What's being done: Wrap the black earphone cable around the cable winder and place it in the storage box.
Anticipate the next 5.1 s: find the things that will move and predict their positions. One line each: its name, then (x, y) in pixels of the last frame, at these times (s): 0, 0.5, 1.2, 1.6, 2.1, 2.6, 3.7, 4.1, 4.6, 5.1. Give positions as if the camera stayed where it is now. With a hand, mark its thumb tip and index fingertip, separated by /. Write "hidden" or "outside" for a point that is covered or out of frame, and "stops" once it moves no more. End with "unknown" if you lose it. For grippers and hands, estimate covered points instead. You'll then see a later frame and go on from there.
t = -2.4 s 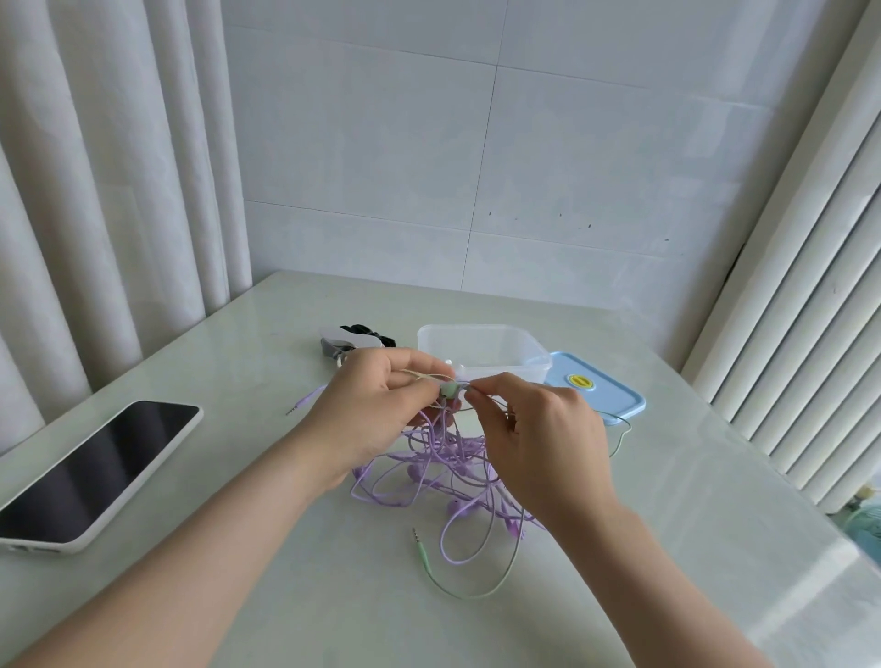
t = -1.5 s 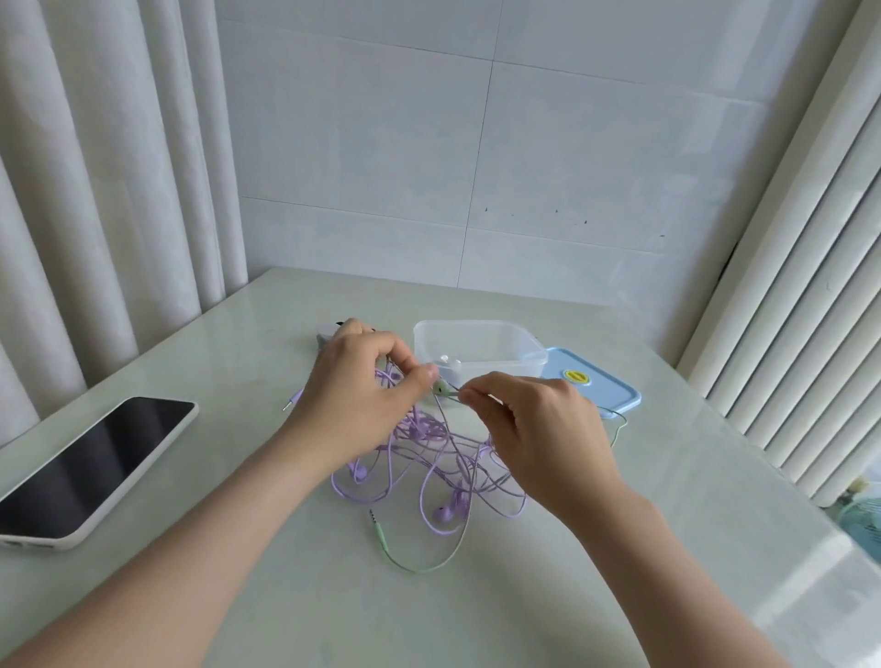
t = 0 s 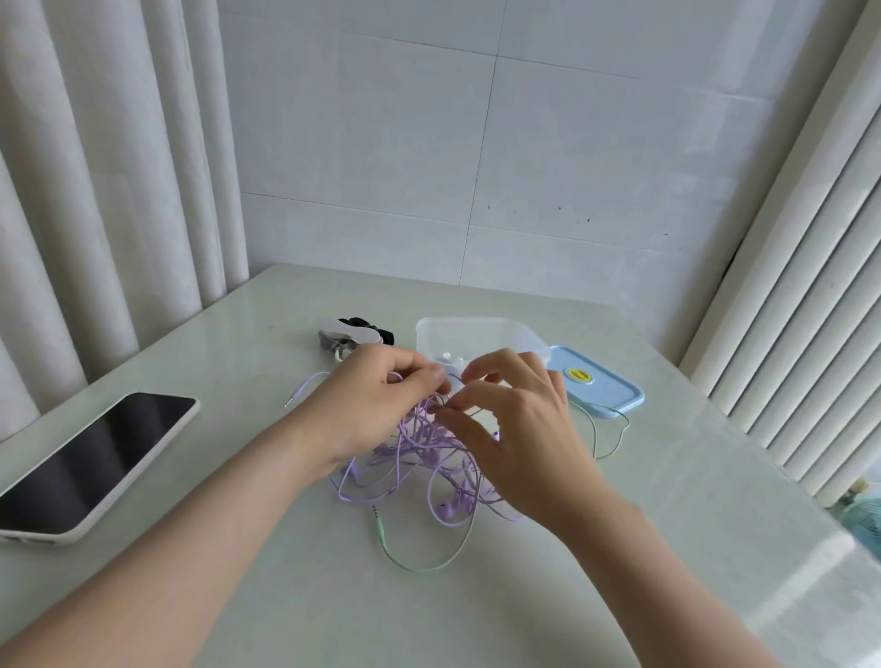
green earphones: (471, 512) (479, 493) (475, 488) (477, 487) (478, 486) (471, 443) (441, 497) (444, 486) (460, 450) (440, 437)
tangled purple earphones: (424, 452) (455, 451) (468, 453) (456, 462) (454, 466) (420, 439) (428, 469) (403, 451) (409, 443) (407, 441)
left hand: (441, 364)/(454, 389) (423, 397)/(448, 380) (500, 412)/(476, 354) (438, 381)/(464, 372) (470, 386)/(462, 410) (339, 361)/(399, 356) (413, 426)/(421, 434) (374, 366)/(404, 388) (402, 403)/(455, 419) (409, 309)/(429, 354)
right hand: (437, 411)/(441, 410) (531, 348)/(521, 363) (528, 334)/(513, 355) (533, 336)/(521, 354) (524, 352)/(509, 363) (530, 320)/(516, 343) (460, 518)/(488, 469) (475, 452)/(475, 457) (504, 356)/(497, 370) (531, 377)/(492, 362)

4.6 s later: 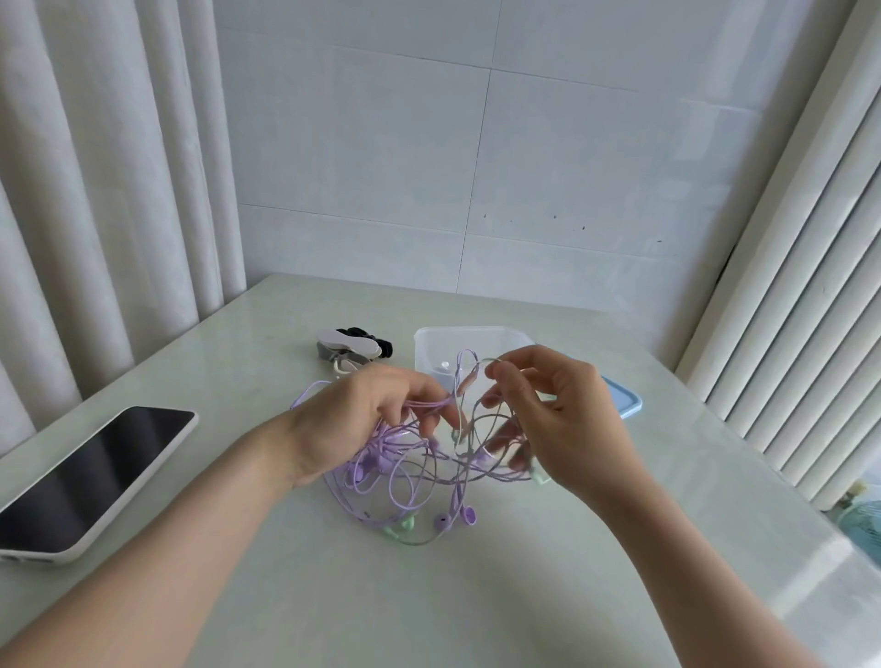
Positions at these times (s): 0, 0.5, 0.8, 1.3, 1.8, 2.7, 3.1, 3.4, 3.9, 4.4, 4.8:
green earphones: (461, 461) (441, 449) (439, 442) (456, 410) (513, 403) (518, 415) (516, 403) (519, 405) (458, 442) (461, 449) (452, 444)
tangled purple earphones: (410, 455) (407, 453) (397, 452) (405, 452) (402, 454) (394, 453) (391, 452) (394, 454) (389, 459) (364, 458) (362, 464)
left hand: (403, 415)/(456, 430) (408, 321)/(429, 365) (390, 312)/(418, 342) (348, 335)/(381, 356) (353, 350)/(357, 387) (396, 369)/(401, 386) (386, 380)/(397, 390) (410, 390)/(390, 394) (399, 410)/(411, 379) (400, 422)/(408, 410) (405, 398)/(381, 430)
right hand: (504, 366)/(497, 380) (531, 386)/(492, 372) (525, 405)/(487, 399) (552, 342)/(556, 371) (679, 350)/(648, 346) (707, 351)/(692, 356) (717, 349)/(703, 352) (702, 333)/(693, 336) (471, 404)/(466, 402) (413, 436)/(430, 449) (434, 429)/(436, 443)

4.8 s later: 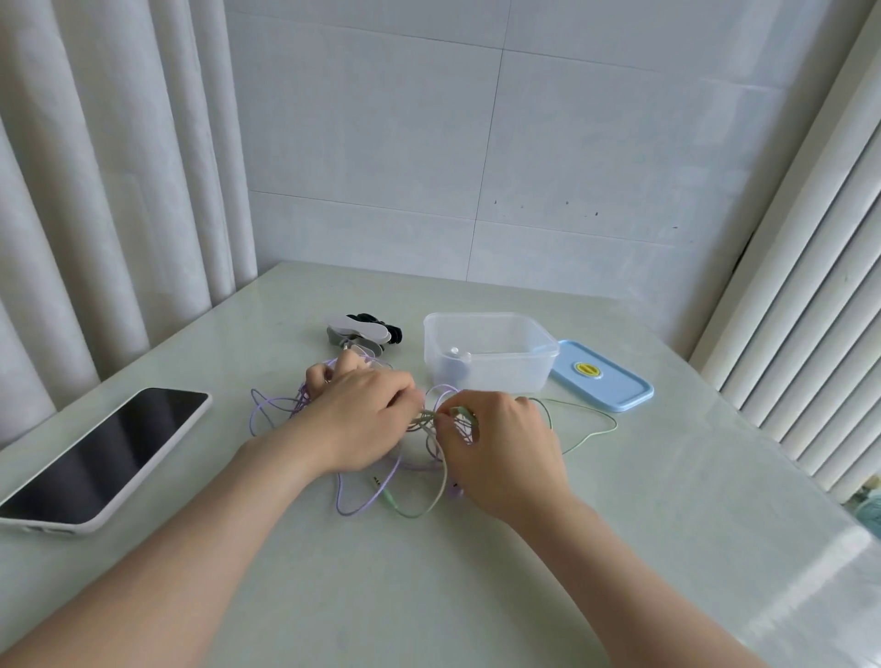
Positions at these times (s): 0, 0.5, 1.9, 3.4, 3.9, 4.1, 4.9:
green earphones: (461, 427) (520, 399) (527, 380) (563, 379) (537, 412) (522, 430) (592, 432)
tangled purple earphones: (372, 443) (382, 443) (354, 417) (329, 408) (329, 408) (329, 408) (342, 413)
left hand: (414, 382)/(390, 413) (399, 333)/(357, 389) (449, 443)/(434, 374) (497, 416)/(497, 423) (464, 370)/(466, 389) (458, 352)/(461, 382) (409, 324)/(423, 336)
right hand: (443, 412)/(445, 426) (528, 363)/(522, 387) (548, 356)/(546, 375) (637, 314)/(624, 315) (620, 350)/(611, 357) (611, 405)/(596, 385) (465, 372)/(461, 382)

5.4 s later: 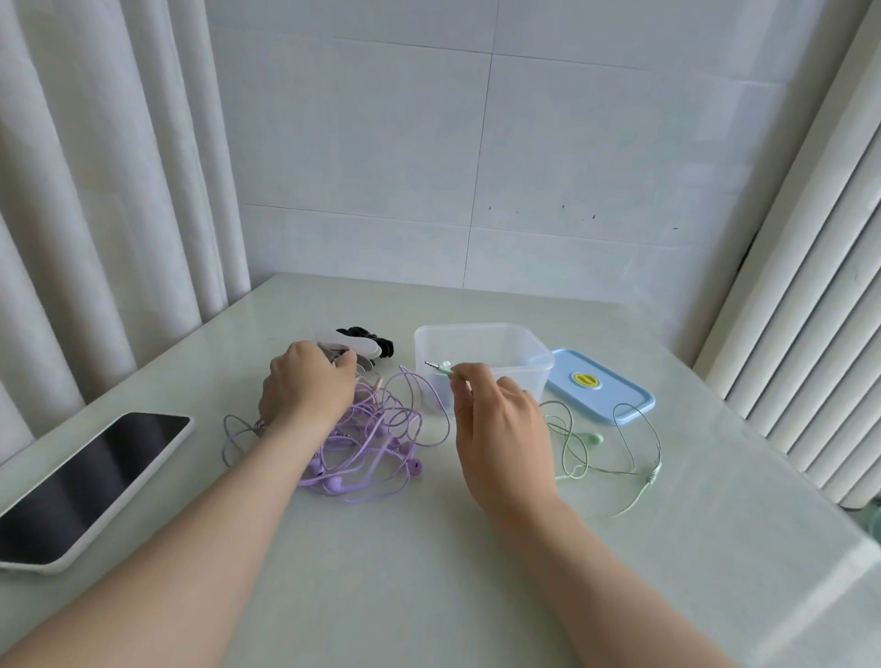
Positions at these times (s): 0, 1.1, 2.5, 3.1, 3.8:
green earphones: (592, 452) (590, 453) (606, 461) (607, 460) (607, 469)
white cable winder: hidden (360, 379) (473, 353) (472, 376) (458, 373)
left hand: (347, 353)/(329, 384) (354, 376)/(355, 378) (483, 345)/(475, 340) (471, 369)/(487, 357) (481, 380)/(484, 365)
right hand: (464, 387)/(463, 383) (460, 386)/(455, 392) (519, 353)/(503, 326) (507, 375)/(484, 338) (493, 383)/(478, 370)

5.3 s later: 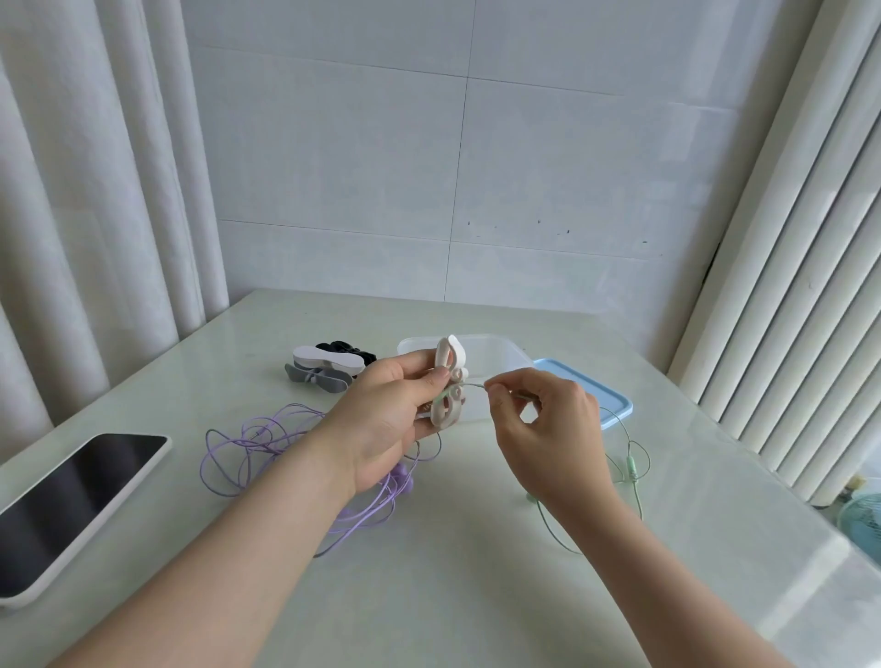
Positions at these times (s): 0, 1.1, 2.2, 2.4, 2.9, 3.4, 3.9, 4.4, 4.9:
green earphones: (585, 482) (550, 490) (586, 482) (595, 476) (539, 495) (556, 505) (562, 493) (535, 502) (531, 505)
white cable winder: (449, 381) (460, 387) (470, 374) (447, 370) (476, 392) (513, 402) (447, 367) (484, 414) (475, 375)
left hand: (448, 374)/(466, 369) (462, 365)/(467, 374) (467, 363)/(473, 360) (445, 352)/(453, 356) (485, 380)/(483, 372) (506, 400)/(516, 382) (437, 348)/(442, 345) (488, 399)/(499, 397) (469, 375)/(473, 359)
right hand: (499, 391)/(487, 398) (502, 375)/(491, 387) (486, 402)/(475, 422) (466, 422)/(459, 442) (505, 373)/(489, 397) (553, 353)/(540, 385) (460, 407)/(471, 437) (527, 357)/(521, 376) (498, 406)/(488, 436)

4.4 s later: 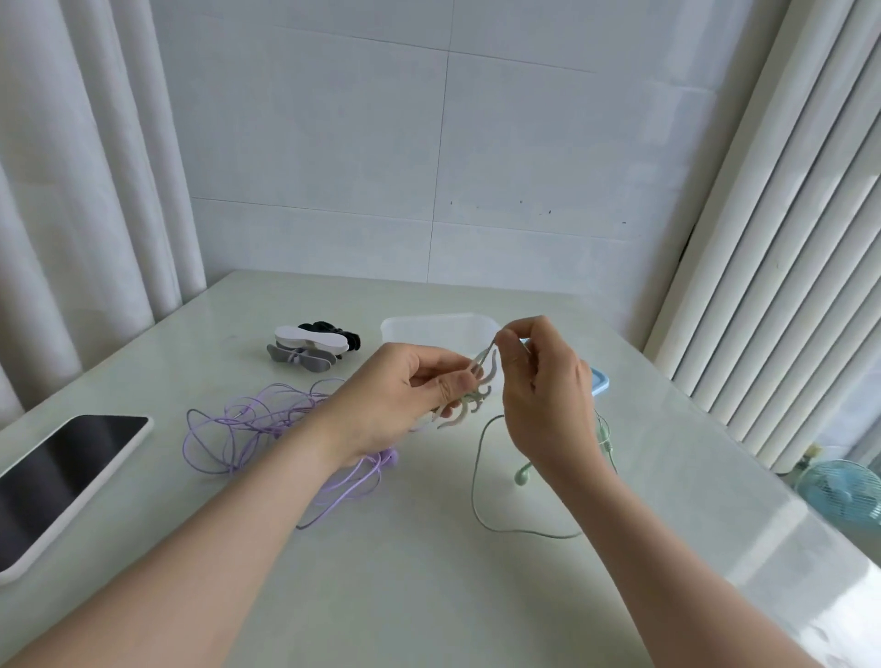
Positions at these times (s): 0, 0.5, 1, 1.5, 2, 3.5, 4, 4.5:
green earphones: (516, 471) (512, 474) (500, 461) (502, 459) (484, 454) (498, 350) (476, 379) (487, 402)
white cable winder: (468, 388) (459, 351) (445, 366) (455, 378) (440, 339) (430, 325) (329, 306) (405, 325)
left hand: (472, 374)/(482, 372) (453, 351)/(457, 336) (449, 349)/(457, 345) (448, 383)/(471, 373) (434, 338)/(446, 329) (420, 319)/(442, 313) (316, 306)/(339, 311) (395, 314)/(413, 322)
right hand: (509, 333)/(504, 352) (482, 382)/(471, 410) (486, 353)/(469, 373) (498, 353)/(491, 376) (473, 372)/(458, 388) (568, 393)/(556, 363) (549, 353)/(546, 356) (568, 371)/(563, 387)

